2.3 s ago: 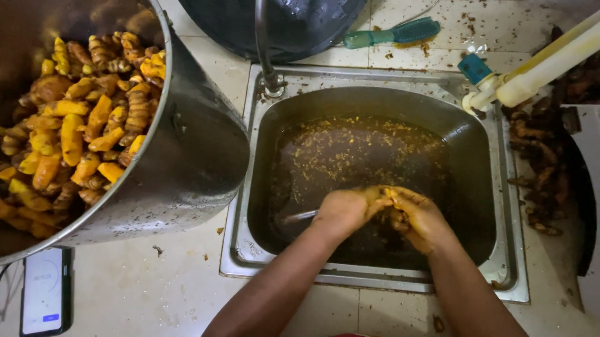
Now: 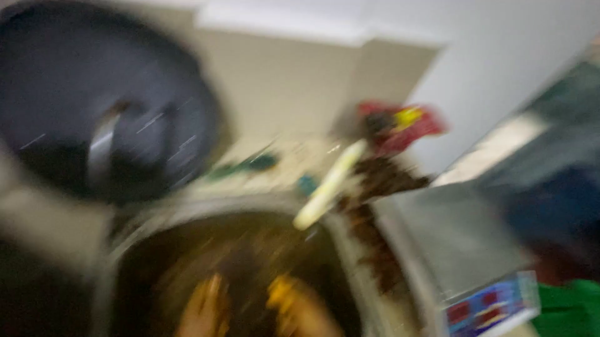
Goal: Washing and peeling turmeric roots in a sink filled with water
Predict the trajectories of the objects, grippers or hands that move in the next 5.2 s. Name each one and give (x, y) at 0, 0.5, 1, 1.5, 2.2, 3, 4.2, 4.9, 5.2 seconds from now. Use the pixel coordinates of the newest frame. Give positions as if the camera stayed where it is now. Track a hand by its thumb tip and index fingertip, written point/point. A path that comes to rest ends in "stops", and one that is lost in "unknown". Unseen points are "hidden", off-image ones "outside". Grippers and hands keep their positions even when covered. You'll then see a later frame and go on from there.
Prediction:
small metal knife: hidden (222, 303) (245, 318) (238, 312) (245, 317) (230, 304) (243, 323) outside outside
knobbly turmeric root: (279, 292) (268, 312) (261, 321) (256, 320) (265, 317) (266, 316) (257, 320) stops
left hand: (216, 278)/(228, 286) (223, 311)/(231, 303) (252, 329)/(239, 329) (239, 322)/(232, 329) (252, 332)/(241, 312) (244, 316)/(247, 315) (252, 336)/(240, 330) stops
right hand: (302, 316)/(296, 303) (270, 310)/(263, 294) (259, 319)/(259, 315) (259, 321)/(258, 316) (272, 306)/(262, 305) (279, 309)/(266, 303) (260, 313)/(255, 306) (260, 315)/(258, 310) (262, 316)/(259, 312)

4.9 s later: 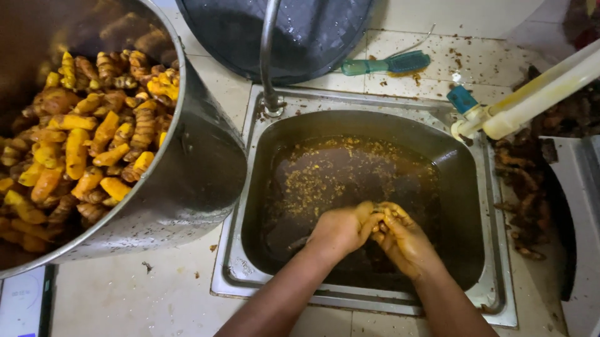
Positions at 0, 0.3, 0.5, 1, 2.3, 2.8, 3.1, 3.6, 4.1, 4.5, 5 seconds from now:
small metal knife: (302, 242) (299, 244) (298, 241) (293, 237) (372, 211) (303, 243) (370, 200) (375, 215) (374, 214) stops
left hand: (377, 221)/(369, 213) (380, 221)/(368, 214) (377, 223)/(366, 218) (373, 217)/(352, 210) (385, 231)/(361, 219) (383, 229)/(376, 216) (370, 205)/(376, 188) (378, 223)/(385, 205) (381, 222)/(386, 203) (376, 214)/(378, 206) (379, 220)/(381, 205)
right hand: (384, 210)/(382, 205) (384, 211)/(382, 207) (385, 212)/(382, 211) (388, 218)/(384, 194) (386, 221)/(382, 210) (388, 220)/(384, 210) (400, 213)/(387, 203) (392, 217)/(387, 209) (390, 213)/(389, 213) (383, 216)/(381, 215) (388, 215)/(387, 211)

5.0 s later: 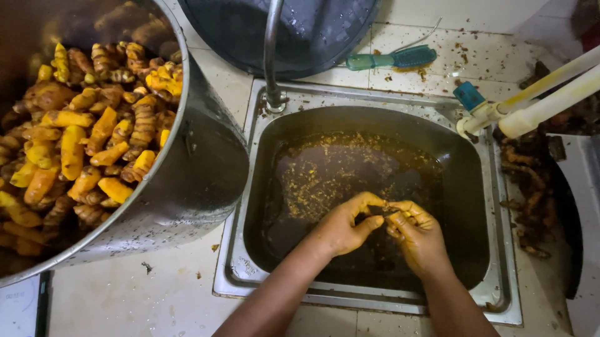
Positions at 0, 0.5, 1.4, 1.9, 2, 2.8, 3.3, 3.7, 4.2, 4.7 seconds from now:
small metal knife: (375, 212) (373, 210) (375, 205) (378, 209) (379, 212) (366, 209) (375, 204) (302, 242) (302, 239) (375, 215)
left hand: (384, 218)/(387, 203) (386, 215)/(387, 204) (380, 215)/(386, 196) (384, 219)/(389, 196) (382, 222)/(388, 201) (375, 209)/(381, 205) (371, 217)/(369, 213) (386, 222)/(368, 215) (384, 220)/(369, 223) (386, 220)/(370, 224)
right hand: (392, 213)/(390, 209) (394, 211)/(392, 205) (394, 210)/(390, 204) (397, 210)/(393, 203) (398, 211)/(394, 205) (391, 214)/(387, 207) (394, 211)/(385, 199) (384, 211)/(376, 202) (391, 210)/(382, 201) (387, 213)/(379, 207)

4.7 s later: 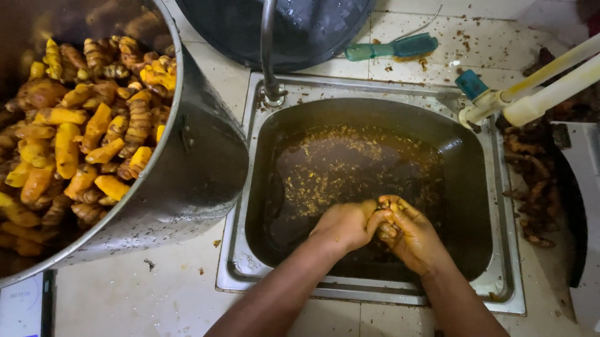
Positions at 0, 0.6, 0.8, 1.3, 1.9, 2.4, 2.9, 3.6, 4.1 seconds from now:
small metal knife: (377, 208) (375, 200) (354, 209) (305, 228) (309, 229) (306, 227) (307, 231) (380, 209) (372, 212)
left hand: (387, 213)/(371, 217) (383, 214)/(371, 202) (373, 206)/(370, 194) (387, 222)/(367, 203) (386, 219)/(373, 211) (387, 219)/(366, 208) (386, 213)/(369, 209) (385, 215)/(375, 220) (387, 227)/(374, 218)

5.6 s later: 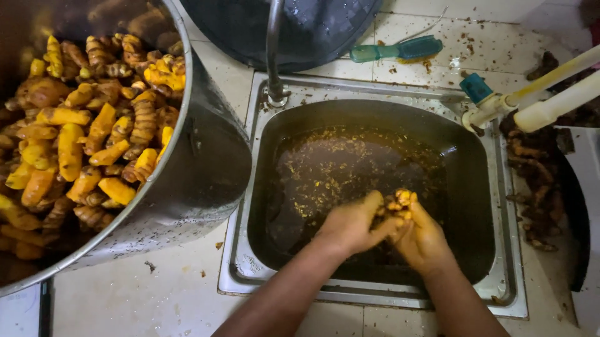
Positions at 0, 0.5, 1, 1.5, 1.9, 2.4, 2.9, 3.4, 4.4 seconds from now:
small metal knife: (378, 215) (377, 213) (376, 212) (375, 210) (362, 192) (337, 213) (310, 235) (310, 234) (310, 229)
knobbly turmeric root: (398, 206) (387, 212) (390, 213) (398, 206) (388, 212) stops
left hand: (393, 227)/(378, 212) (383, 218)/(385, 200) (361, 202)/(364, 183) (388, 226)/(380, 206) (373, 202)/(368, 189) (366, 194)/(368, 187) (391, 223)/(373, 212) (392, 216)/(374, 212) (391, 220)/(375, 207)
right hand: (409, 195)/(397, 198) (392, 203)/(383, 204) (400, 195)/(388, 205) (411, 188)/(400, 195) (389, 205)/(383, 199) (396, 200)/(387, 195) (392, 202)/(385, 200) stops

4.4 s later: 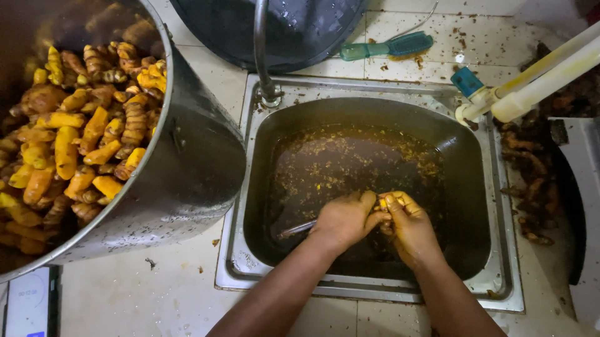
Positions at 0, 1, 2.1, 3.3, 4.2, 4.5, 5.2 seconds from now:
small metal knife: (306, 227) (304, 227) (301, 226) (300, 223) (313, 198) (317, 191) (321, 174)
knobbly turmeric root: (384, 207) (387, 207) (384, 209) (384, 212) (367, 189) (364, 192) (357, 199)
left hand: (385, 216)/(369, 204) (384, 220)/(372, 216) (385, 220)/(369, 218) (377, 222)/(363, 222) (319, 184)/(315, 174) (315, 199)/(312, 195) (332, 184)/(325, 176)
right hand: (388, 198)/(380, 198) (392, 199)/(384, 196) (385, 203)/(378, 197) (382, 206)/(375, 201) (361, 190)/(358, 186) (338, 208)/(340, 203) (354, 188)/(341, 185)

